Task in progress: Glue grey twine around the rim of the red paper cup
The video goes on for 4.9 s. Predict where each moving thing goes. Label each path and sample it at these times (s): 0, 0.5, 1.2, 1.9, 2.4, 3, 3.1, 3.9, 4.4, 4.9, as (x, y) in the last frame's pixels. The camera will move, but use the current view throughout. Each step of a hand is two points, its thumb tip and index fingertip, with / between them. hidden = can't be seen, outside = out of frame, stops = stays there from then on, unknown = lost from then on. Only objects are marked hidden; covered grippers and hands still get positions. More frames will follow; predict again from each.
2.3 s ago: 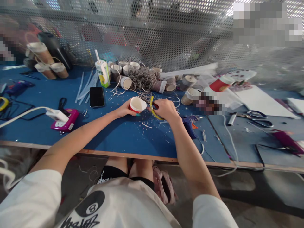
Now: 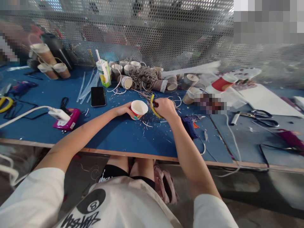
yellow-handled scissors: (152, 104) (154, 105) (154, 105) (156, 105) (156, 104) (166, 99) (164, 101) (158, 106) stops
left hand: (135, 117)/(143, 108) (138, 118)/(142, 101) (141, 119)/(144, 104) (140, 118)/(147, 105) (141, 118)/(148, 106) (141, 117)/(147, 102) (141, 118)/(147, 101) (144, 117)/(147, 103) stops
right hand: (153, 105)/(154, 107) (151, 105)/(153, 105) (155, 106)/(156, 105) (153, 105)/(157, 105) (153, 107)/(158, 103) (161, 96)/(164, 99) (161, 100)/(164, 102) (154, 106)/(161, 105) stops

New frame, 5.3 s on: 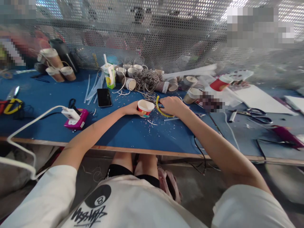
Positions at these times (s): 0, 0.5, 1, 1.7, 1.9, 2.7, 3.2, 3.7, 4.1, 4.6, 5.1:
left hand: (145, 117)/(150, 105) (145, 117)/(150, 105) (146, 118)/(148, 100) (144, 118)/(148, 105) (144, 118)/(148, 105) (146, 118)/(149, 104) (145, 118)/(148, 105) (144, 118)/(150, 105) (145, 118)/(148, 104) (145, 118)/(150, 105) (144, 118)/(149, 107)

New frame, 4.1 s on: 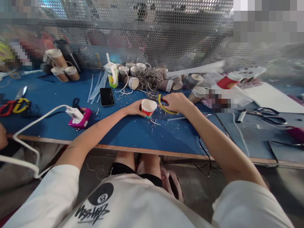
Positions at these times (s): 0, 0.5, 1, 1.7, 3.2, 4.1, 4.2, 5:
yellow-handled scissors: (161, 104) (162, 105) (162, 105) (163, 103) (163, 105) (168, 102) (166, 102) (164, 106)
left hand: (147, 117)/(152, 103) (147, 117)/(153, 105) (147, 117)/(152, 106) (148, 118)/(153, 104) (147, 118)/(154, 105) (147, 119)/(152, 96) (147, 118)/(153, 98) (148, 117)/(153, 104)
right hand: (161, 104)/(163, 102) (161, 105)/(165, 103) (162, 106)/(165, 105) (162, 104)/(166, 101) (163, 106)/(165, 103) (165, 102)/(169, 100) (164, 103)/(169, 101) (162, 106)/(167, 105)

